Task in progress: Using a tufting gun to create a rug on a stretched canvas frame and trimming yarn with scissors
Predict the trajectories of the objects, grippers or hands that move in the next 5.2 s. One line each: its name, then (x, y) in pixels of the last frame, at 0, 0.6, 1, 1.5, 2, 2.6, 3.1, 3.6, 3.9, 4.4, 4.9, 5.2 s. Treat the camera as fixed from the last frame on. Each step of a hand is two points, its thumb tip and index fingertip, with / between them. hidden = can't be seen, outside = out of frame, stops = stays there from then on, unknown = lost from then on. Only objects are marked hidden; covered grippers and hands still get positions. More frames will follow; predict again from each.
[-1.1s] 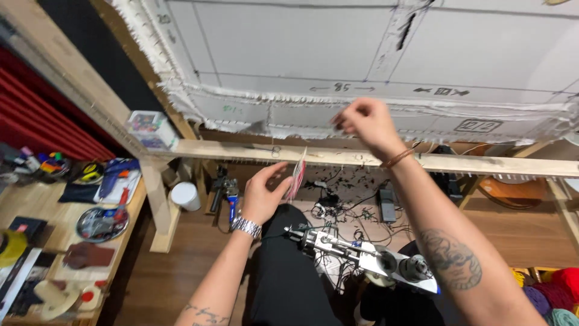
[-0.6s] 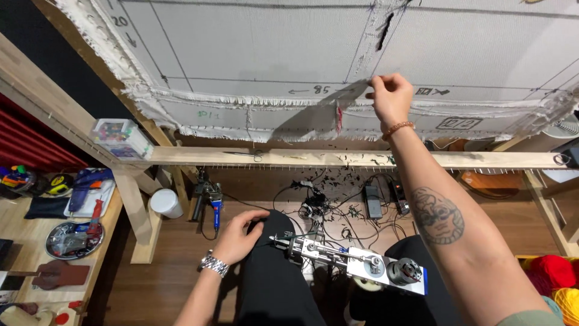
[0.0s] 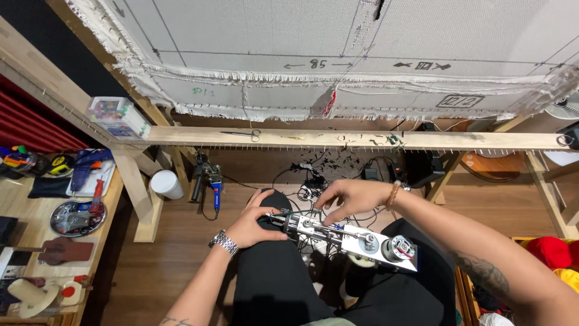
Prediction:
silver and blue tufting gun: (355, 241) (352, 243) (352, 245) (353, 244) (373, 240) (455, 152) (548, 85) outside outside outside outside outside
dark green yarn ball with loose strand: (318, 210) (343, 214) (356, 216) hidden hidden hidden hidden hidden outside stops
left hand: (285, 241)/(283, 219) (281, 243)/(277, 217) (282, 243)/(279, 221) (285, 246)/(280, 226) (303, 228)/(306, 198) (334, 124)/(337, 116) (458, 69)/(451, 55) outside/(561, 59) outside outside outside outside
right hand: (327, 223)/(315, 211) (344, 223)/(340, 223) (359, 224)/(358, 223) (416, 247)/(387, 226) (404, 280)/(408, 253) (484, 230)/(484, 190) (546, 180)/(547, 139) outside outside outside outside outside

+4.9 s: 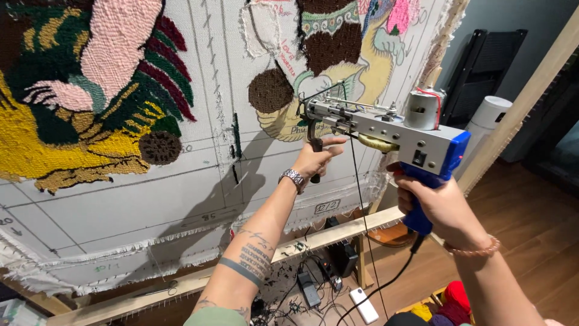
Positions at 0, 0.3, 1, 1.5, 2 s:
silver and blue tufting gun: (395, 136) (402, 177) (380, 176) (370, 184) (355, 183)
dark green yarn ball with loose strand: (359, 190) (359, 190) outside outside hidden
left hand: (343, 149)/(346, 141) (355, 172)/(355, 178) (342, 169)/(334, 169) (336, 184)/(328, 187) (320, 182)/(319, 188)
right hand: (399, 180)/(393, 174) (414, 222)/(411, 215) outside (509, 220)/(523, 223) unknown

